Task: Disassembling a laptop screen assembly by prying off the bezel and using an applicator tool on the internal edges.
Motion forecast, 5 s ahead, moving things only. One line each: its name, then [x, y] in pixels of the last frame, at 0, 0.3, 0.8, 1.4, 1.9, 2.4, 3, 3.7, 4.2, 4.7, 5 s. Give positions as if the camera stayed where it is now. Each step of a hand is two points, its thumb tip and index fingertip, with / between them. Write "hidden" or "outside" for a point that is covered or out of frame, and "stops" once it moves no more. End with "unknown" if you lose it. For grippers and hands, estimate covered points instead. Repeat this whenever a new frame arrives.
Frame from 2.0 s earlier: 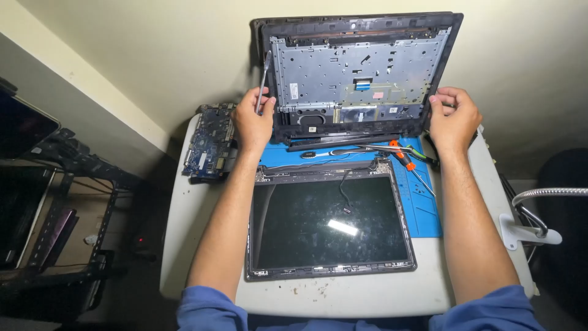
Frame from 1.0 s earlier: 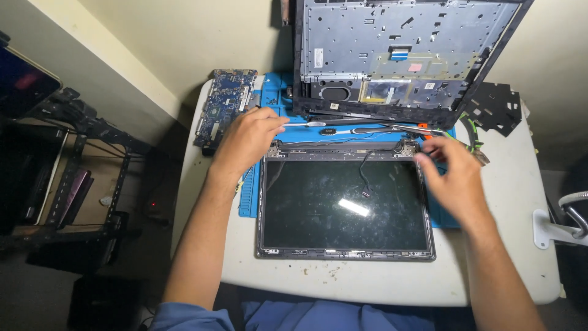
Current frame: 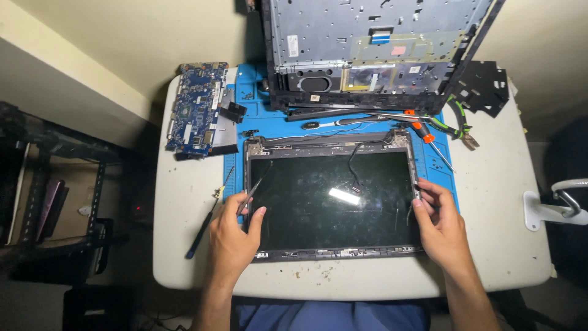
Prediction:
metal pry tool: [253, 190] [246, 195] [306, 132] [353, 130] [339, 129] stops
thin black-handled screwdriver: [209, 219] [209, 219] [209, 219] [209, 219] [209, 219] [172, 236] [201, 182] [215, 173] [220, 171] hidden hidden
left hand: [261, 211]/[249, 200] [255, 212]/[245, 198] [276, 140]/[289, 131] [335, 128]/[342, 125] [212, 225]/[195, 219] [197, 234]/[194, 227] [226, 158]/[219, 157] [207, 142]/[219, 158] [209, 139]/[221, 158] [249, 118]/[245, 140] [272, 121]/[262, 134]
right hand: [418, 202]/[421, 185] [412, 207]/[418, 192] [452, 202]/[432, 219] [415, 193]/[428, 213] [394, 203]/[402, 197] [369, 192]/[358, 180] [373, 167]/[378, 161] stops

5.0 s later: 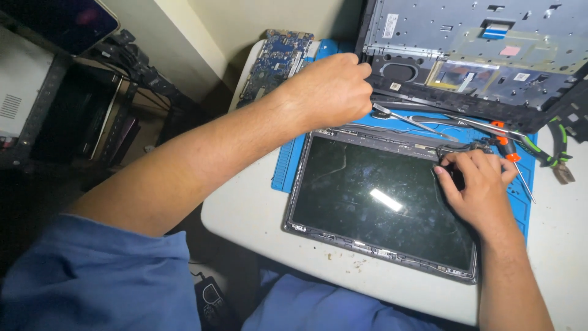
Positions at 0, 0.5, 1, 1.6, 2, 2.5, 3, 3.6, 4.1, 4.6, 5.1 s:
thin black-handled screwdriver: hidden hidden hidden hidden hidden hidden hidden [368, 116] [417, 156] [409, 149] [449, 139]
left hand: [348, 96]/[335, 106] [334, 88]/[323, 108] [339, 84]/[324, 100] [321, 79]/[325, 100] [321, 80]/[324, 103] [332, 80]/[329, 102] [326, 82]/[317, 100] [348, 99]/[329, 98] [383, 144]/[370, 137] [372, 137]/[360, 132] [412, 124]/[399, 120]
right hand: [438, 171]/[445, 166] [437, 172]/[444, 167] [437, 172]/[443, 168] [437, 172]/[443, 168] [436, 171]/[443, 167] [436, 172]/[443, 168] [437, 171]/[443, 167] [437, 171]/[447, 161] [426, 178]/[430, 171] [498, 201]/[506, 199] [513, 211]/[515, 204]

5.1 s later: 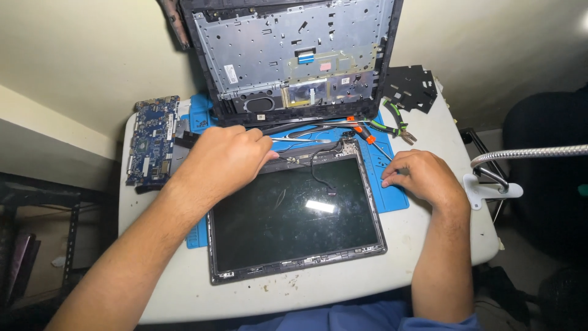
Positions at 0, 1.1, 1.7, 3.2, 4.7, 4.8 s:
thin black-handled screwdriver: [281, 157] [344, 120] hidden hidden [246, 183] [221, 195]
left hand: [269, 150]/[261, 149] [330, 126]/[328, 129] [353, 121]/[343, 133] [359, 119]/[350, 131] [234, 185]/[221, 184] [207, 200]/[191, 201]
right hand: [382, 184]/[382, 178] [383, 185]/[383, 172] [385, 150]/[385, 140] [347, 158]/[344, 155] [389, 176]/[383, 172] [390, 180]/[385, 175]

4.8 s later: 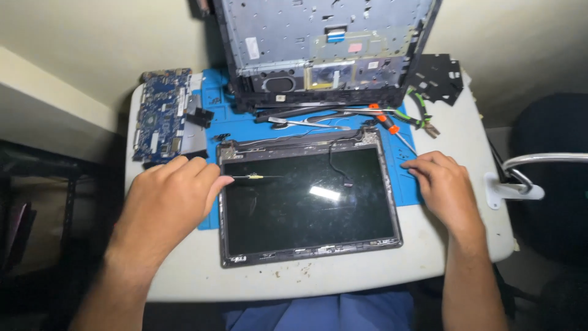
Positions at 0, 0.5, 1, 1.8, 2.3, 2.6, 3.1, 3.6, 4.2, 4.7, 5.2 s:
thin black-handled screwdriver: [241, 177] [203, 260] hidden hidden hidden hidden hidden hidden hidden hidden hidden
left hand: [226, 181]/[209, 182] [173, 254]/[173, 274] [185, 256]/[186, 281] [221, 253]/[220, 272] [220, 256]/[218, 274] [223, 257]/[223, 271] [214, 245]/[217, 271] [217, 251]/[215, 271] [220, 255]/[222, 275] [220, 255]/[225, 273] [221, 253]/[220, 274]
right hand: [410, 171]/[405, 166] [333, 230]/[329, 207] [268, 263]/[262, 244] [277, 262]/[266, 245] [279, 262]/[265, 246] [278, 262]/[267, 247] [280, 261]/[266, 245] [278, 261]/[265, 247] [274, 271]/[269, 250] [268, 261]/[267, 245] [264, 263]/[263, 246]

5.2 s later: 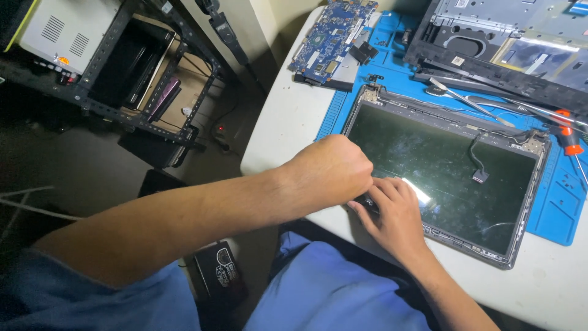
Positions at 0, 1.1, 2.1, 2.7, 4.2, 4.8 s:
left hand: [342, 166]/[335, 181] [326, 154]/[320, 164] [342, 166]/[336, 179] [337, 164]/[330, 177] [310, 167]/[323, 189] [314, 166]/[321, 186]
right hand: [354, 203]/[361, 189] [354, 208]/[346, 198] [355, 210]/[351, 205] [356, 211]/[350, 203] [332, 225]/[347, 204] [330, 225]/[348, 202]

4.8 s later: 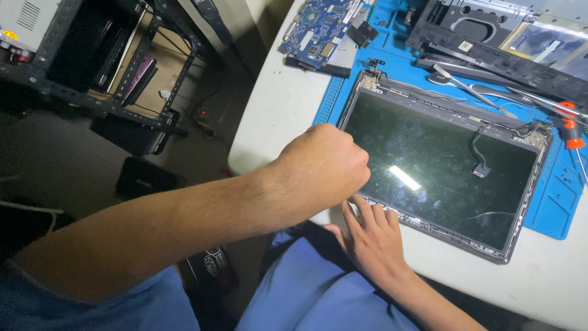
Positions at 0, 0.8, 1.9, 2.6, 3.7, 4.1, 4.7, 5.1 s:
thin black-handled screwdriver: hidden hidden hidden hidden hidden hidden [318, 157] [339, 167]
left hand: [311, 164]/[320, 187] [303, 167]/[323, 190] [294, 166]/[313, 187] [306, 166]/[316, 193] [295, 163]/[304, 181] [297, 163]/[305, 179] [293, 140]/[292, 150] [323, 174]/[321, 165]
right hand: [326, 224]/[345, 199] [339, 216]/[345, 206] [342, 227]/[331, 192] [269, 251]/[265, 244] [331, 233]/[334, 191] [332, 226]/[335, 190] [332, 220]/[333, 190] [342, 218]/[333, 189]

